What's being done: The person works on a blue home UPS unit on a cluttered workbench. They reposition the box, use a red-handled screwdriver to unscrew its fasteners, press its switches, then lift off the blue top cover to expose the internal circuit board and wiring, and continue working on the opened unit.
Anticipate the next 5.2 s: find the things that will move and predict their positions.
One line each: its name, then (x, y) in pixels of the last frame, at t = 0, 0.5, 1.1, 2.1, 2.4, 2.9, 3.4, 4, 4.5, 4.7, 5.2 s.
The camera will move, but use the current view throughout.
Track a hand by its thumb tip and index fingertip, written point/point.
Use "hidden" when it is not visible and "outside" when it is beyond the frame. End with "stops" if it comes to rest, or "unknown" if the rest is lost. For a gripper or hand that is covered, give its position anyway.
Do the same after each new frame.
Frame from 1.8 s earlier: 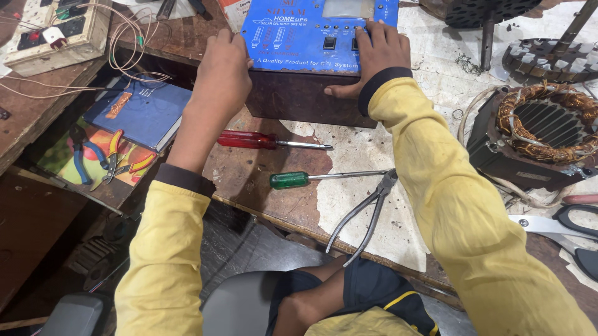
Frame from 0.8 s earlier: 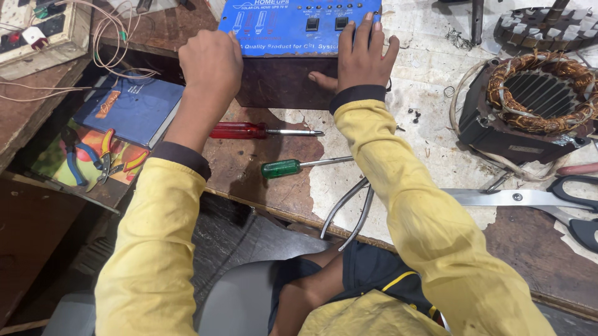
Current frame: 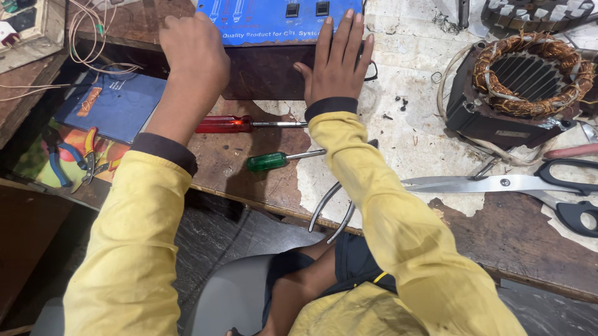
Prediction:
blue UPS top cover: (276, 19) (275, 21) (274, 22) (274, 23) (274, 23) (274, 23) (274, 23) (273, 5) (271, 6) (272, 1) (269, 0)
dark UPS box with circuit board: (271, 65) (270, 66) (271, 66) (275, 66) (268, 66) (275, 64) (286, 62) stops
left hand: (208, 49)/(197, 32) (206, 30)/(196, 39) (203, 16)/(188, 32) (227, 26)/(232, 17) (377, 78)/(391, 61) (414, 125)/(419, 123) (301, 7)/outside (257, 27)/outside (251, 30)/(246, 2) stops
right hand: (295, 62)/(334, 17) (296, 61)/(332, 21) (296, 61)/(333, 24) (297, 61)/(333, 24) (303, 58)/(333, 20) (302, 62)/(331, 22) (307, 65)/(329, 23) (326, 59)/(340, 34) (330, 66)/(346, 25) (329, 65)/(345, 23) (336, 64)/outside

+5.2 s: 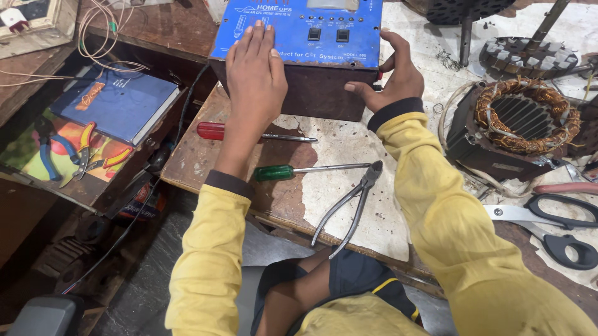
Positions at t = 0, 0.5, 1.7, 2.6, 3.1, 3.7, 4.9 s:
blue UPS top cover: (299, 28) (299, 27) (293, 27) (294, 16) (302, 19) (295, 18) outside
dark UPS box with circuit board: (299, 84) (299, 85) (304, 88) (293, 85) (296, 86) (295, 84) (295, 69)
left hand: (272, 52)/(268, 27) (273, 55)/(267, 30) (321, 64)/(315, 23) (357, 59)/(341, 25) (350, 37)/outside (354, 63)/outside (284, 14)/outside
right hand: (345, 88)/(384, 33) (346, 91)/(382, 27) (354, 93)/(386, 13) (364, 90)/(380, 29) (360, 92)/(377, 37) (351, 93)/(378, 38) (350, 88)/(376, 61)

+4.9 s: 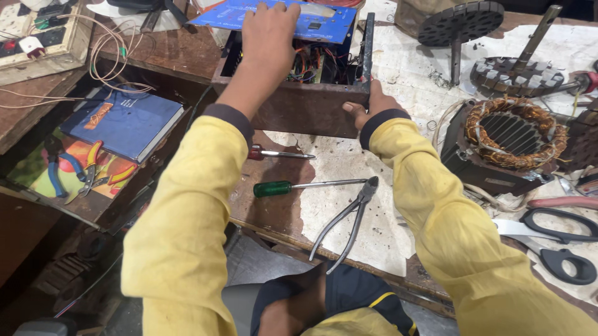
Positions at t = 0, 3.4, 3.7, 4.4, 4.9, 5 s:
right hand: (347, 106)/(372, 81) (349, 109)/(377, 83) (347, 107)/(377, 83) (348, 105)/(377, 82) (354, 99)/(371, 91) (356, 102)/(373, 97)

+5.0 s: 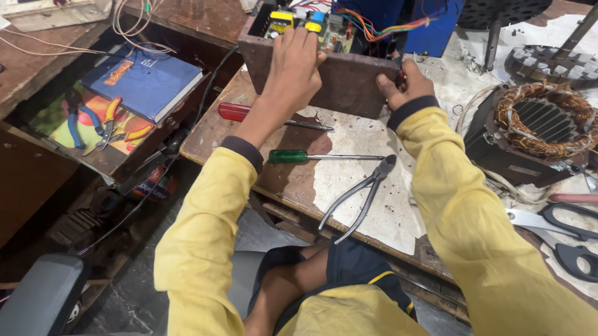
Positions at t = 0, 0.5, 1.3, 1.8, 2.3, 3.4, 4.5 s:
dark UPS box with circuit board: (325, 56) (327, 70) (329, 77) (329, 78) (331, 75) (331, 72) (324, 74)
green-handled screwdriver: (320, 157) (320, 157) (320, 157) (319, 159) (272, 66) (323, 73) (325, 63)
left hand: (320, 55)/(315, 52) (324, 70)/(319, 69) (243, 112)/(229, 94) (301, 177)/(299, 160) (265, 102)/(253, 83) (331, 80)/(319, 64) (335, 71)/(321, 72)
right hand: (380, 80)/(398, 77) (388, 93)/(408, 94) (386, 106)/(421, 72) (384, 110)/(424, 65) (384, 108)/(414, 73) (384, 107)/(428, 46) (373, 120)/(403, 59)

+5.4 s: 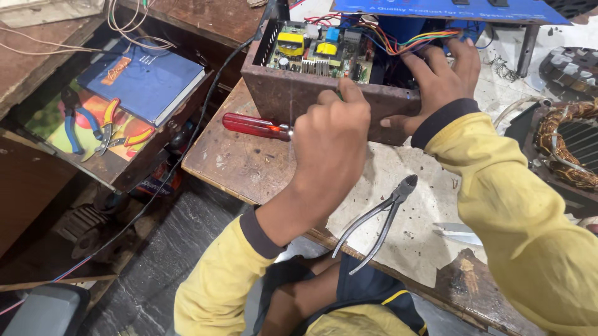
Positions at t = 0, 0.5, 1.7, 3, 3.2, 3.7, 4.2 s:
left hand: (342, 112)/(340, 87) (338, 105)/(338, 95) (363, 102)/(355, 97) (354, 118)/(361, 108) (350, 117)/(356, 97) (357, 112)/(352, 95) (361, 109)/(351, 96)
right hand: (388, 124)/(407, 51) (379, 119)/(404, 42) (368, 114)/(395, 49) (367, 113)/(380, 46) (368, 114)/(380, 50) (361, 116)/(380, 44) (364, 114)/(383, 44)

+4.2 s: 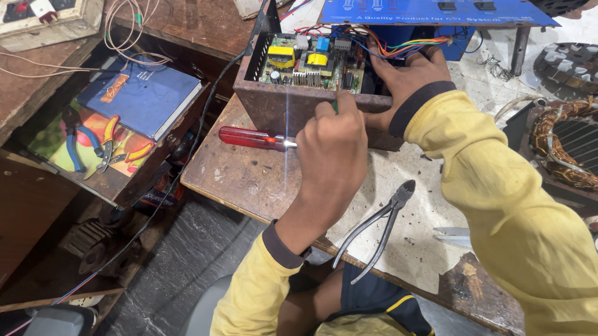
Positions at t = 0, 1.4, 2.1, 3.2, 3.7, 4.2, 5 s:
green-handled screwdriver: (336, 98) (330, 92) (316, 114) (326, 86) (325, 88) (325, 89) (320, 120)
left hand: (355, 117)/(344, 105) (348, 109)/(334, 98) (326, 138)/(311, 109) (340, 113)/(329, 101) (341, 103)/(328, 104) (341, 99)/(327, 98) (330, 134)/(316, 121)
right hand: (360, 120)/(375, 49) (357, 123)/(375, 32) (354, 122)/(377, 35) (353, 124)/(366, 63) (354, 124)/(369, 72) (354, 123)/(374, 81) (354, 122)/(373, 86)

